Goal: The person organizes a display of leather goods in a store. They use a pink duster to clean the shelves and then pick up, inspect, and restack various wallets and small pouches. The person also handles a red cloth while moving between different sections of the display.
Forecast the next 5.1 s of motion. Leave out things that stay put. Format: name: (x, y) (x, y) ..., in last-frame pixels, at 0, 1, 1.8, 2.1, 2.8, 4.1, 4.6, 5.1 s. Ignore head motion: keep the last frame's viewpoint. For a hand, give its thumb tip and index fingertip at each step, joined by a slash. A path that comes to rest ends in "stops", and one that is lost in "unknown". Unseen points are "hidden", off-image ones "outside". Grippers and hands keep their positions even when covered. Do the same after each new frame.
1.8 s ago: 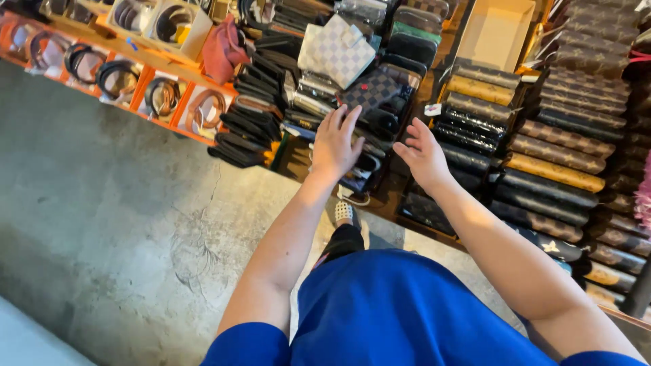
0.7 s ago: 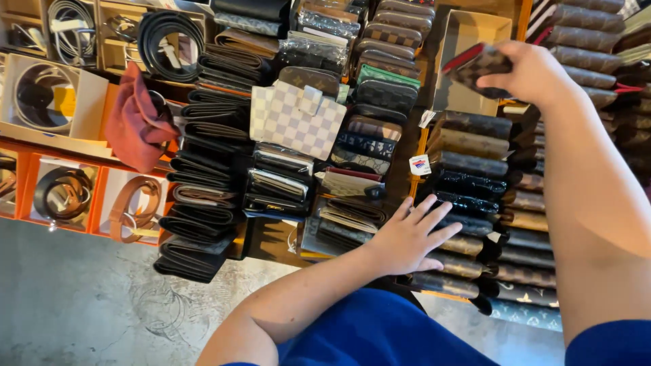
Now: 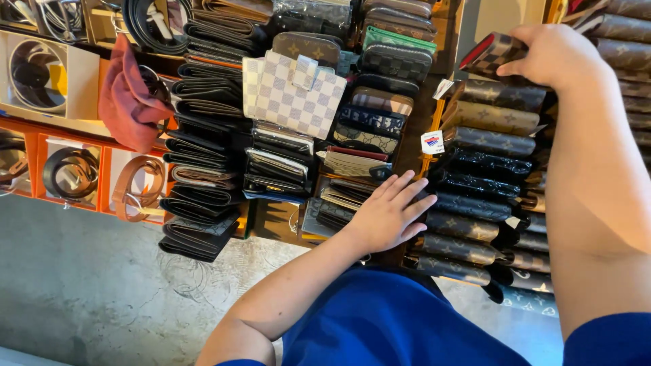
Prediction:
brown checkered wallet with red lining: (494, 57) (507, 84) hidden hidden (522, 76) stops
brown monogram zip pouch: (397, 17) (397, 17) (397, 17) (409, 9) outside (509, 58) (398, 108) (344, 159)
left hand: (425, 226)/(432, 195) (500, 96)/(509, 47) (501, 108)/(501, 71) (503, 109)/(503, 71) (516, 105)/(512, 58) (506, 102)/(503, 56) (478, 104)/(480, 92) (503, 109)/(489, 57)
right hand: (505, 77)/(515, 39) (495, 105)/(504, 65) (437, 0)/outside (431, 8)/outside outside (537, 64)/(536, 52) (455, 103)/(433, 83) (298, 121)/(293, 49)

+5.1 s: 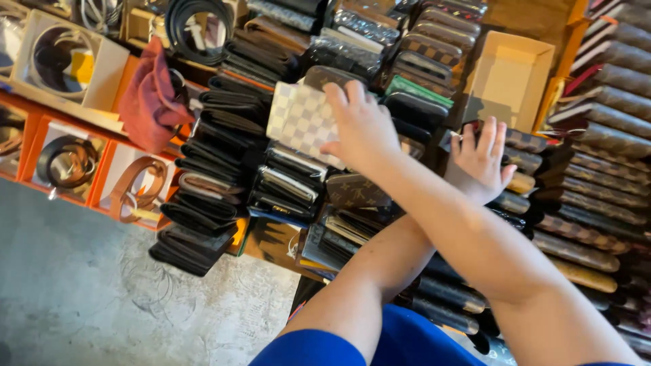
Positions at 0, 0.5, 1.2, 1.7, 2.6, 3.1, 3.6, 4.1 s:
white checkered wallet with strap: (317, 124) (526, 47) (537, 97) (507, 79) (511, 109) (513, 102) (526, 112) (525, 116)
white checkered wallet with pink lining: (282, 112) (282, 112) (282, 112) (282, 112) (282, 112) (282, 112) (282, 112) (302, 131)
left hand: (511, 167)/(503, 121) (508, 148)/(511, 127) (497, 140)/(505, 127) (492, 139)/(501, 126) (492, 140)/(503, 126) (493, 139)/(499, 126) (507, 129)/(521, 96) (499, 135)/(514, 96)
right hand: (325, 156)/(332, 92) (527, 80)/(547, 48) (561, 112)/(537, 96) (510, 73)/(554, 56) (543, 121)/(515, 94) (528, 120)/(524, 89) (544, 104)/(548, 65) (318, 155)/(318, 97)

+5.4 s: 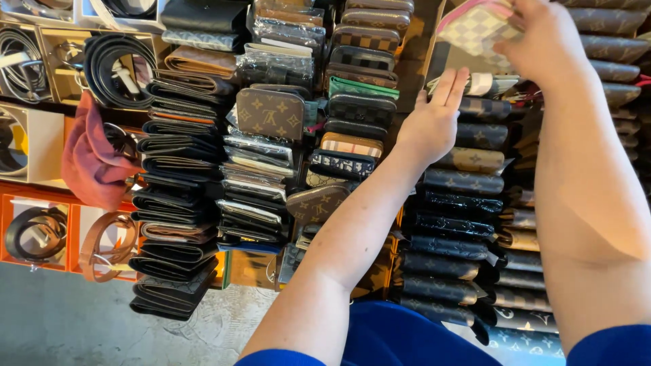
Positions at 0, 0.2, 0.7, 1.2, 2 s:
white checkered wallet with pink lining: (480, 27) (476, 33) (476, 39) (481, 44) (474, 40)
left hand: (450, 116)/(463, 70) (450, 117)/(461, 70) (454, 116)/(465, 72) (463, 114)/(454, 67) (436, 99)/(449, 78)
right hand: (504, 50)/(506, 4) (505, 47)/(498, 14) (476, 38)/(492, 21) (491, 26)/(510, 15) (502, 56)/(504, 22)

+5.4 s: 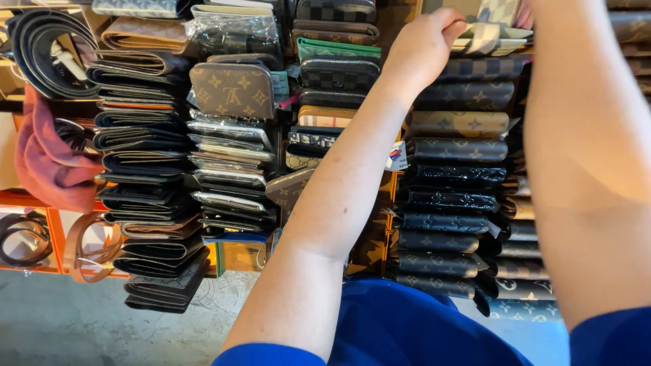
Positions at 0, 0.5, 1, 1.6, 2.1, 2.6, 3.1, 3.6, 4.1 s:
white checkered wallet with pink lining: (500, 11) (501, 20) (502, 30) (505, 51) stops
left hand: (460, 26)/(461, 23) (455, 29)/(459, 3) (438, 92)/(440, 49) (265, 212)/(244, 180) (268, 206)/(251, 174) (267, 208)/(252, 177) (328, 262)/(319, 230) (320, 258)/(309, 224) (212, 113)/(163, 59)

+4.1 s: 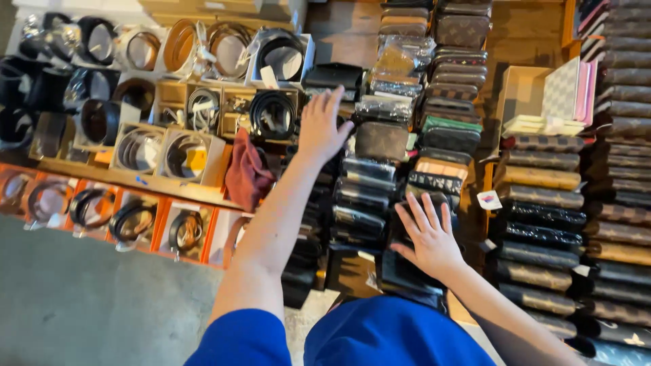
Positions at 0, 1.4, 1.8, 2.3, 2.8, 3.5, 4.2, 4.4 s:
black quilted flap wallet: (334, 79) (418, 201) (396, 209) (397, 205) (390, 183) (378, 194) (407, 194) (408, 196)
left hand: (351, 124)/(342, 85) (389, 217)/(409, 183) (398, 212)/(362, 180) (394, 199)/(385, 189) (393, 186)/(377, 153) (387, 204)/(378, 161) (412, 200)/(398, 148) (415, 207)/(397, 145)
right hand: (391, 249)/(399, 206) (432, 199)/(434, 181) (401, 225)/(416, 190) (395, 228)/(420, 181) (410, 192)/(414, 184) (389, 206)/(387, 193) (425, 207)/(421, 193) (424, 211)/(421, 195)

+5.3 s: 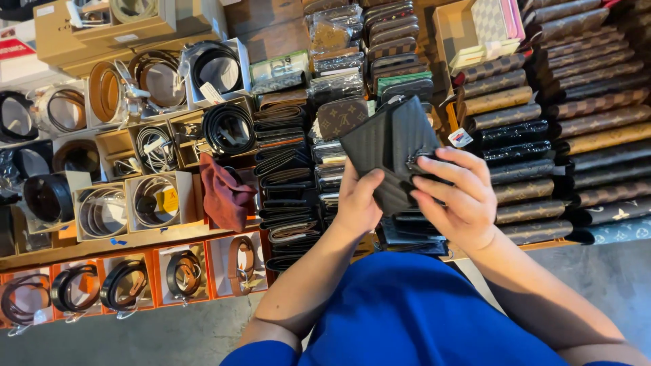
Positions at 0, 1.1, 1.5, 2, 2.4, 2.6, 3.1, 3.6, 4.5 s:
brown monogram zip pouch: (404, 156) (404, 156) (404, 156) (404, 156) (401, 166) (405, 167) (486, 122) (494, 136) (487, 154)
black quilted flap wallet: (392, 155) (401, 155) (352, 179) (341, 183) (278, 152) (274, 146) (278, 135) stops
left hand: (383, 179)/(370, 142) (407, 172)/(374, 122) (362, 190)/(333, 168) (346, 196)/(328, 177) (283, 153)/(245, 136) (288, 150)/(248, 128) (398, 176)/(402, 156) (399, 180)/(408, 174) (407, 175)/(415, 152)
right hand: (413, 188)/(417, 177) (418, 163)/(414, 148) (375, 199)/(373, 169) (350, 206)/(358, 169) (419, 168)/(409, 140) (426, 181)/(417, 164) (496, 150)/(499, 135) (491, 169)/(499, 143) (478, 173)/(485, 149)

